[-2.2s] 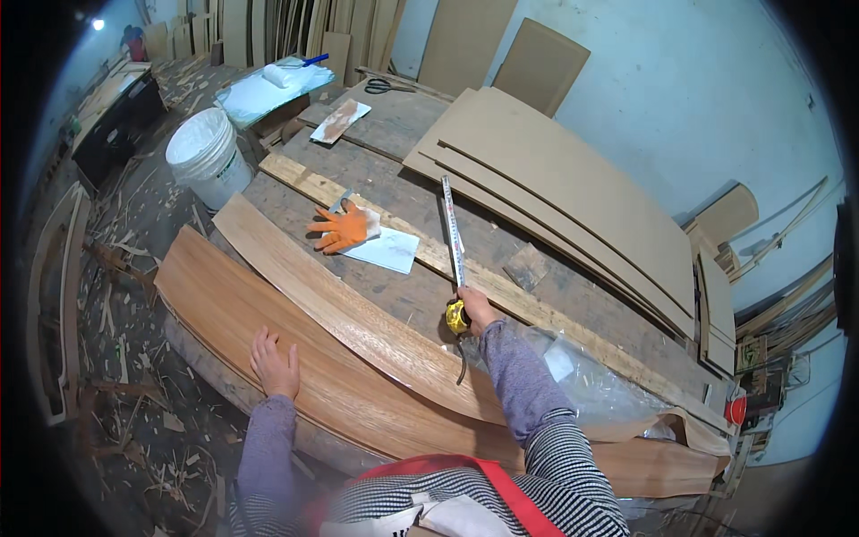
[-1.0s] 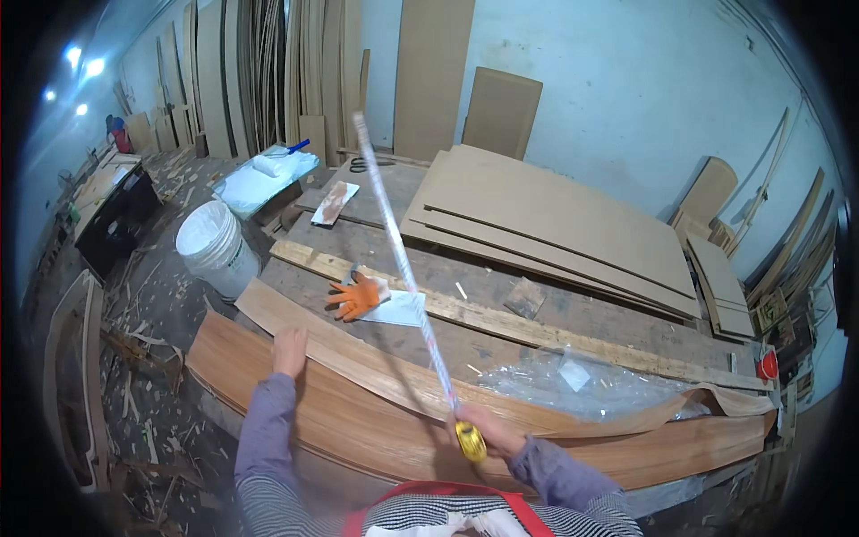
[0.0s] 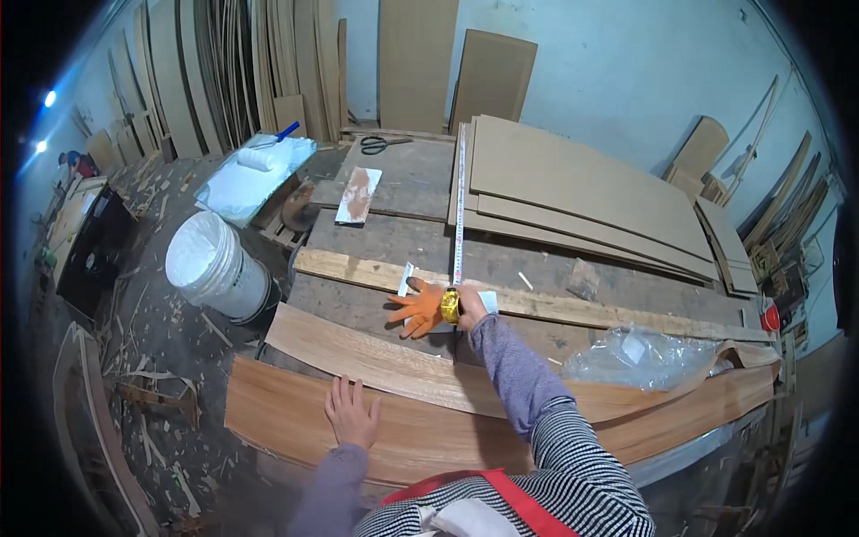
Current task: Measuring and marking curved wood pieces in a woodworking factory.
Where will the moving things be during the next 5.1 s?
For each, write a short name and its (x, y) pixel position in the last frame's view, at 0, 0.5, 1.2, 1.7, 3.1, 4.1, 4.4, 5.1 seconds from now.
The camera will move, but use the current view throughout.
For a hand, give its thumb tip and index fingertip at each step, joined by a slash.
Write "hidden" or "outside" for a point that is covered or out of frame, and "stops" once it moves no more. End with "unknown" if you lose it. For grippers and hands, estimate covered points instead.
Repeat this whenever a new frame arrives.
yellow tape measure: (450, 306) (437, 309) (453, 432) (437, 430) (412, 354) (412, 362) (412, 361) (402, 367)
right hand: (454, 286)/(446, 290) (442, 288)/(432, 290) (428, 404)/(424, 411) (407, 438)/(412, 432) (395, 356)/(404, 349) (401, 355)/(407, 352) (398, 354)/(404, 353) (396, 358)/(401, 356)

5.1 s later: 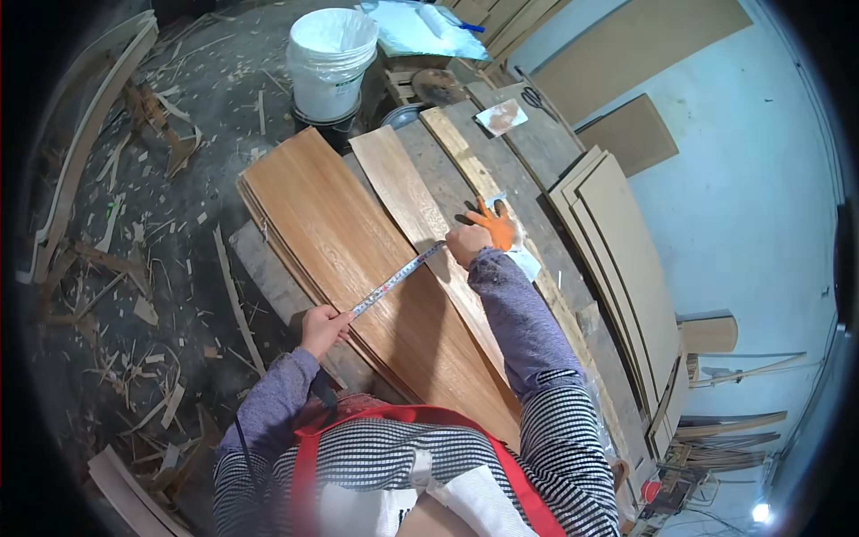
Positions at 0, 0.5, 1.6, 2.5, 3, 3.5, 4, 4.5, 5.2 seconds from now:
yellow tape measure: (459, 252) (460, 261) (452, 370) (454, 409) (501, 237) (497, 236) (497, 239) (504, 246) (455, 433)
left hand: (351, 314)/(343, 325) (351, 310)/(342, 319) (309, 322)/(322, 333) (451, 189)/(445, 197) (373, 217)/(371, 198) unknown
right hand: (466, 241)/(466, 244) (458, 254)/(459, 256) (435, 341)/(432, 348) (459, 381)/(448, 390) (514, 225)/(508, 222) (511, 223)/(506, 222) (509, 225)/(504, 223) (523, 226)/(512, 222) (470, 413)/(461, 413)

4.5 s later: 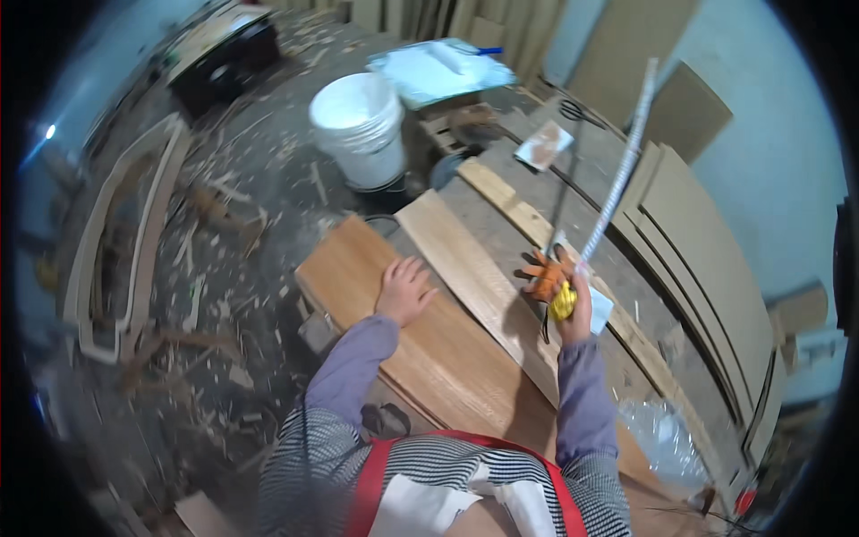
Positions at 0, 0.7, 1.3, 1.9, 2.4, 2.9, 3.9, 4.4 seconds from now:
yellow tape measure: (562, 301) (520, 490) (462, 502) outside (391, 441) (371, 423) (337, 405) (332, 404)
left hand: (435, 291)/(427, 273) (353, 311)/(359, 309) (449, 434)/(453, 430) (486, 427)/(481, 435) (356, 215)/(364, 210) (402, 247)/(409, 243) (424, 303)/(448, 290) (427, 308)/(452, 297)
right hand: (579, 275)/(568, 273) (536, 472)/(527, 471) (476, 481)/(465, 483) (461, 524)/(451, 524) (398, 429)/(391, 431) (393, 408)/(383, 408) (355, 391)/(346, 389) (353, 393)/(344, 391)

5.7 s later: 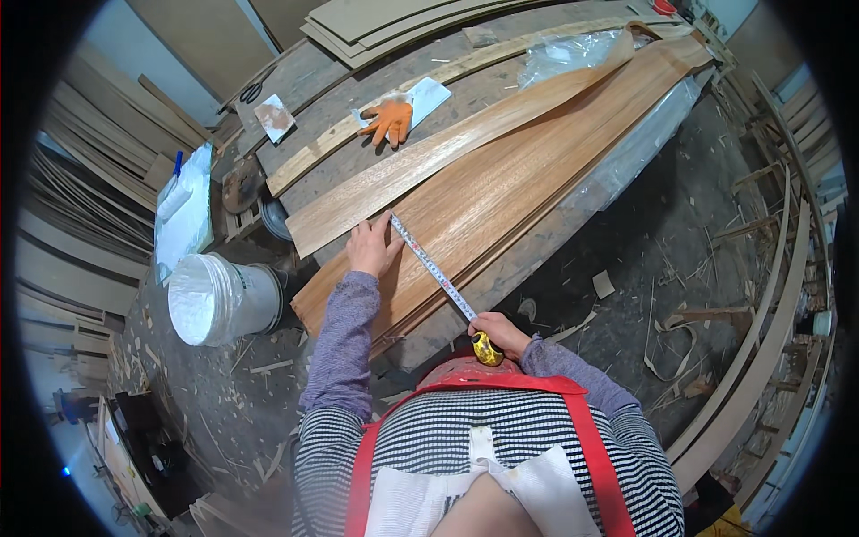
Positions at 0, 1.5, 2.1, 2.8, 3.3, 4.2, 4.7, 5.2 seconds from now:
yellow tape measure: (486, 349) (488, 344) (490, 325) (531, 323) (517, 322) (508, 307) (492, 316) (489, 323)
wide reddish-brown wood veneer sheet: (526, 172) (526, 172) (526, 172) (559, 147) (542, 163) stops
left hand: (401, 243)/(388, 214) (401, 241)/(387, 213) (385, 256)/(375, 232) (316, 320)/(305, 319) (323, 318)/(309, 319) (330, 321)/(311, 319) (329, 321)/(310, 320) (322, 317)/(308, 316)
right hand: (473, 324)/(471, 335) (475, 323)/(473, 332) (484, 299)/(478, 308) (522, 300)/(518, 309) (499, 304)/(500, 309) (510, 270)/(501, 282) (493, 280)/(485, 291) (487, 287)/(479, 299)

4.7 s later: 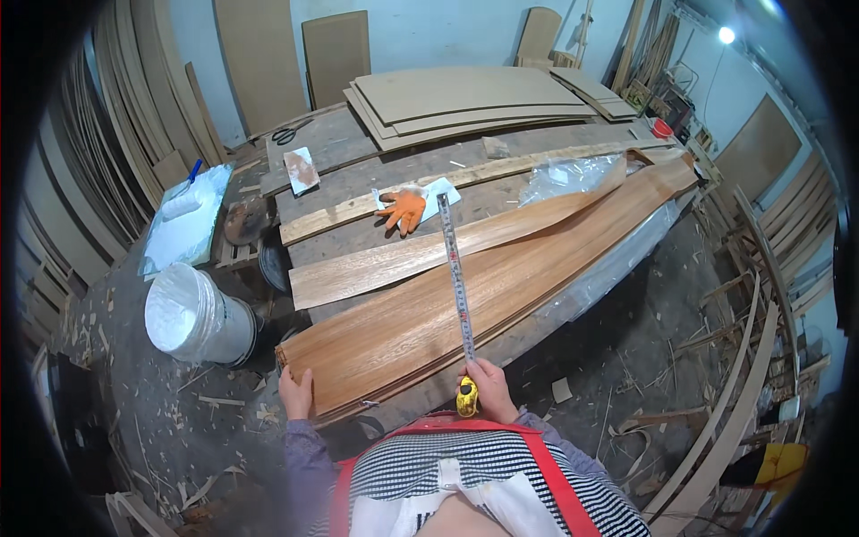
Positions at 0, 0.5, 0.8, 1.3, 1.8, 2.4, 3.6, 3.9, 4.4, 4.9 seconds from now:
yellow tape measure: (466, 396) (462, 402) (462, 405) (461, 407) (460, 409) (500, 401) (636, 382) (625, 346) (633, 272) (598, 242)
left hand: (307, 373)/(288, 368) (303, 368)/(288, 364) (300, 363)/(289, 359) (294, 360)/(285, 355) (287, 363)/(272, 357) (306, 368)/(290, 362) (622, 323)/(621, 325) (517, 308)/(520, 312) (423, 345)/(431, 345) (530, 273)/(512, 278)
right hand: (472, 366)/(463, 374) (465, 371)/(457, 380) (466, 375)/(456, 383) (465, 377)/(455, 385) (463, 379)/(453, 389) (502, 375)/(493, 385) (630, 363)/(626, 371) (606, 336)/(604, 343) (612, 270)/(614, 272) (578, 242)/(580, 245)

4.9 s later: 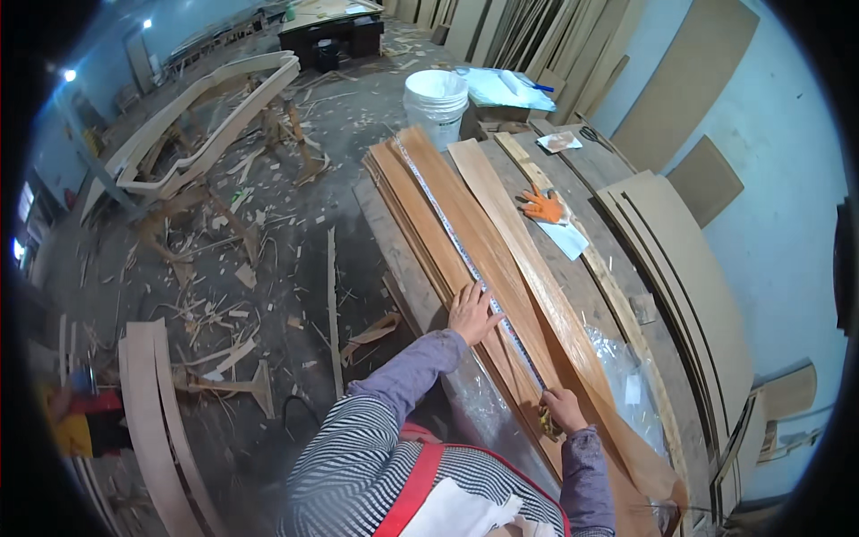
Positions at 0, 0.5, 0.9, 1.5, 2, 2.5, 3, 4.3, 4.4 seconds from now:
yellow tape measure: (549, 422) (544, 409) (534, 416) (609, 533) (590, 528) (587, 525) outside outside outside
left hand: (499, 314)/(491, 290) (499, 300)/(486, 278) (484, 309)/(479, 289) (472, 298)/(469, 271) (557, 485)/(565, 474) (577, 504)/(581, 493) (574, 502)/(576, 494) (572, 483)/(564, 476) (572, 483)/(563, 475)
right hand: (547, 394)/(544, 403) (541, 383)/(538, 391) (538, 389)/(536, 392) (605, 521)/(603, 527) (603, 511)/(600, 512) (602, 512)/(598, 509) outside outside outside

